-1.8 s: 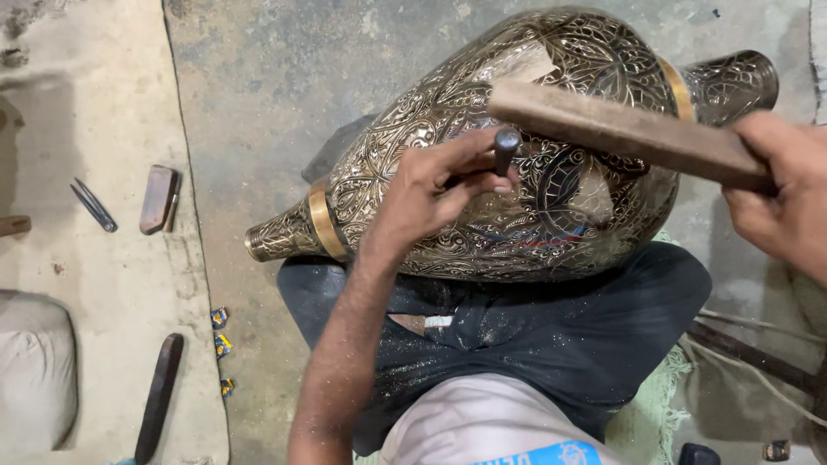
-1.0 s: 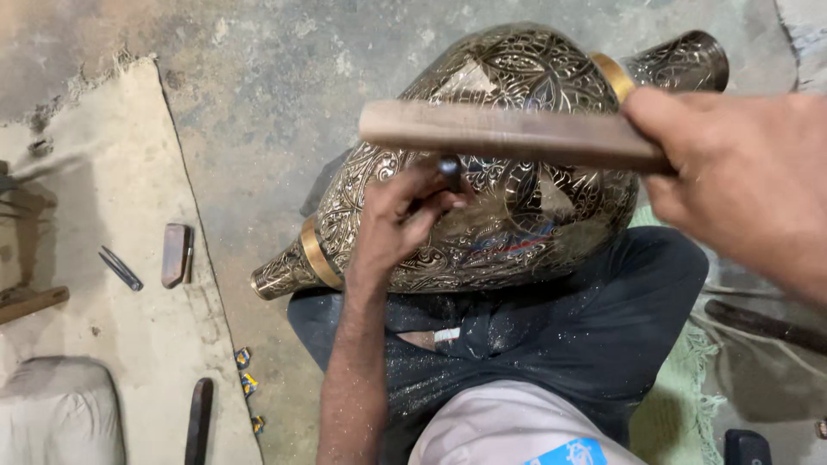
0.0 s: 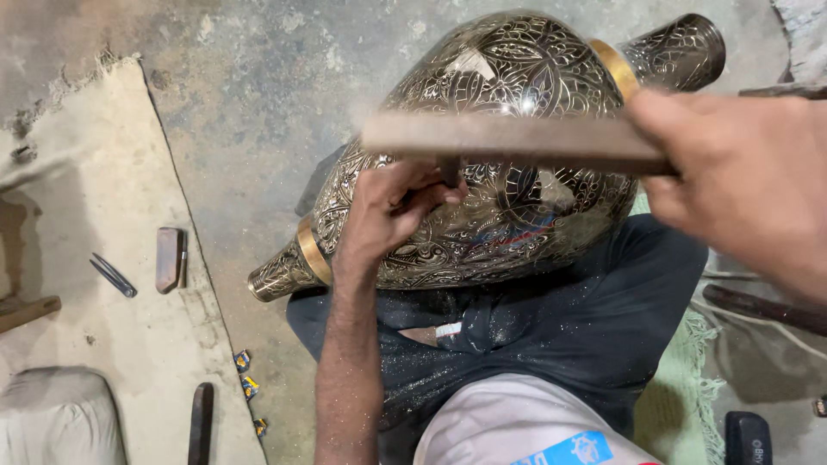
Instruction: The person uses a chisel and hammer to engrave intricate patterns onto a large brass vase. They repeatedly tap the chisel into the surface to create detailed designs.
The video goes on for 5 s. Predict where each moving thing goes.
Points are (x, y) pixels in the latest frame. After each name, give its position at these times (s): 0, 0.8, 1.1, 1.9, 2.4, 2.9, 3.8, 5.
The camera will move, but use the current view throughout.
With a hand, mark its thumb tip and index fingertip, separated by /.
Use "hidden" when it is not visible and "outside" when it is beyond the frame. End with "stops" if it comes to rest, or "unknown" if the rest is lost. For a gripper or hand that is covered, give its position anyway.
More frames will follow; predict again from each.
wooden mallet stick: (523, 141) (522, 125) (550, 90) (667, 89) (529, 147) (651, 100) (595, 107) (520, 94)
steel engraving chisel: (451, 173) (457, 174) (439, 155) (462, 164) (463, 176) (462, 170) (399, 165) (449, 177)
left hand: (449, 189)/(451, 162) (455, 193)/(460, 166) (450, 175)/(452, 150) (463, 183)/(470, 151) (462, 192)/(467, 165) (466, 186)/(472, 159) (415, 185)/(410, 158) (449, 200)/(453, 172)
right hand: (651, 175)/(651, 127) (653, 156)/(635, 108) (665, 139)/(672, 106) (636, 144)/(645, 111) (672, 189)/(663, 135) (652, 167)/(671, 128) (661, 176)/(689, 143) (615, 168)/(622, 117)

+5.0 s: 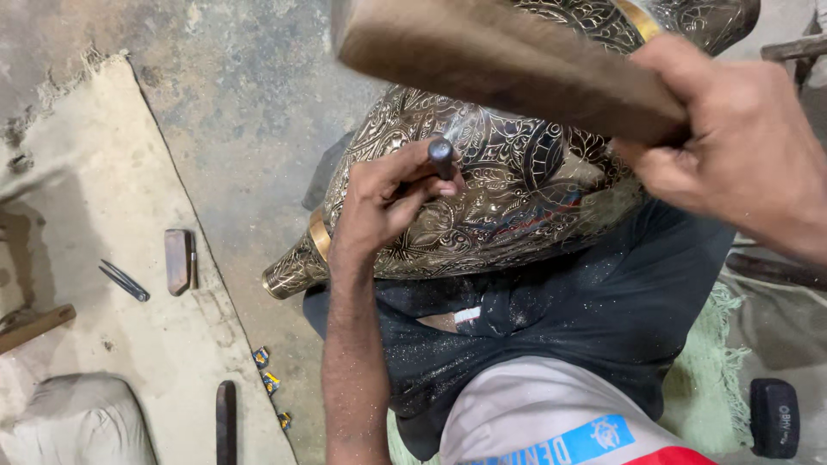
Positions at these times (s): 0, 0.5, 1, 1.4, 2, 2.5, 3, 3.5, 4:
wooden mallet stick: (510, 67) (587, 66) (590, 17) (558, 83) (585, 33) (689, 33) (542, 83) (543, 16) (570, 19)
steel engraving chisel: (443, 161) (472, 121) (468, 128) (468, 133) (473, 130) (466, 132) (467, 139) (456, 135) (460, 139)
left hand: (445, 185)/(447, 156) (469, 148)/(471, 109) (471, 150)/(474, 110) (471, 151)/(473, 113) (473, 154)/(473, 115) (468, 155)/(468, 115) (469, 160)/(463, 119) (453, 156)/(454, 118) (459, 164)/(458, 132)
right hand: (615, 137)/(620, 82) (707, 103)/(703, 72) (683, 87)/(678, 63) (671, 107)/(660, 72) (674, 92)/(675, 54) (666, 90)/(667, 71) (673, 115)/(657, 66) (656, 109)/(646, 57) (654, 110)/(651, 59)

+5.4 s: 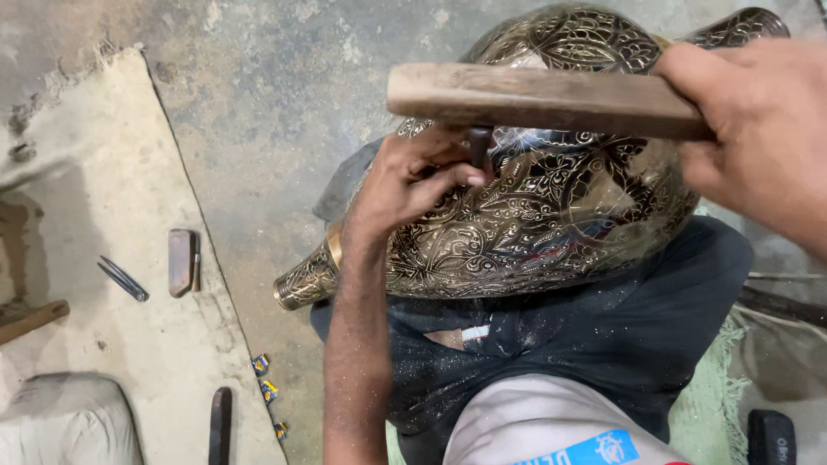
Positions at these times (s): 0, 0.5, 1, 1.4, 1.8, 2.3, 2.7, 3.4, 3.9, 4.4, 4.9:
wooden mallet stick: (553, 99) (640, 95) (671, 20) (560, 60) (605, 86) (683, 37) (579, 92) (608, 53) (572, 6) (594, 51) (583, 35)
steel engraving chisel: (479, 147) (455, 123) (478, 132) (477, 138) (493, 137) (484, 145) (488, 152) (484, 125) (481, 138) (489, 141) (483, 148)
left hand: (473, 161)/(477, 139) (468, 156)/(467, 121) (477, 163)/(475, 118) (476, 167)/(477, 124) (486, 169)/(494, 130) (482, 171)/(487, 133) (483, 170)/(494, 143) (490, 159)/(495, 114) (486, 167)/(494, 119) (491, 167)/(501, 140) (492, 172)/(498, 146)
right hand: (686, 129)/(670, 91) (700, 140)/(707, 94) (677, 101)/(683, 70) (683, 108)/(664, 64) (707, 102)/(695, 69) (684, 108)/(695, 72) (701, 128)/(691, 76) (729, 96)/(732, 65) (695, 106)/(692, 59) (703, 123)/(730, 65) (705, 119)/(702, 77)

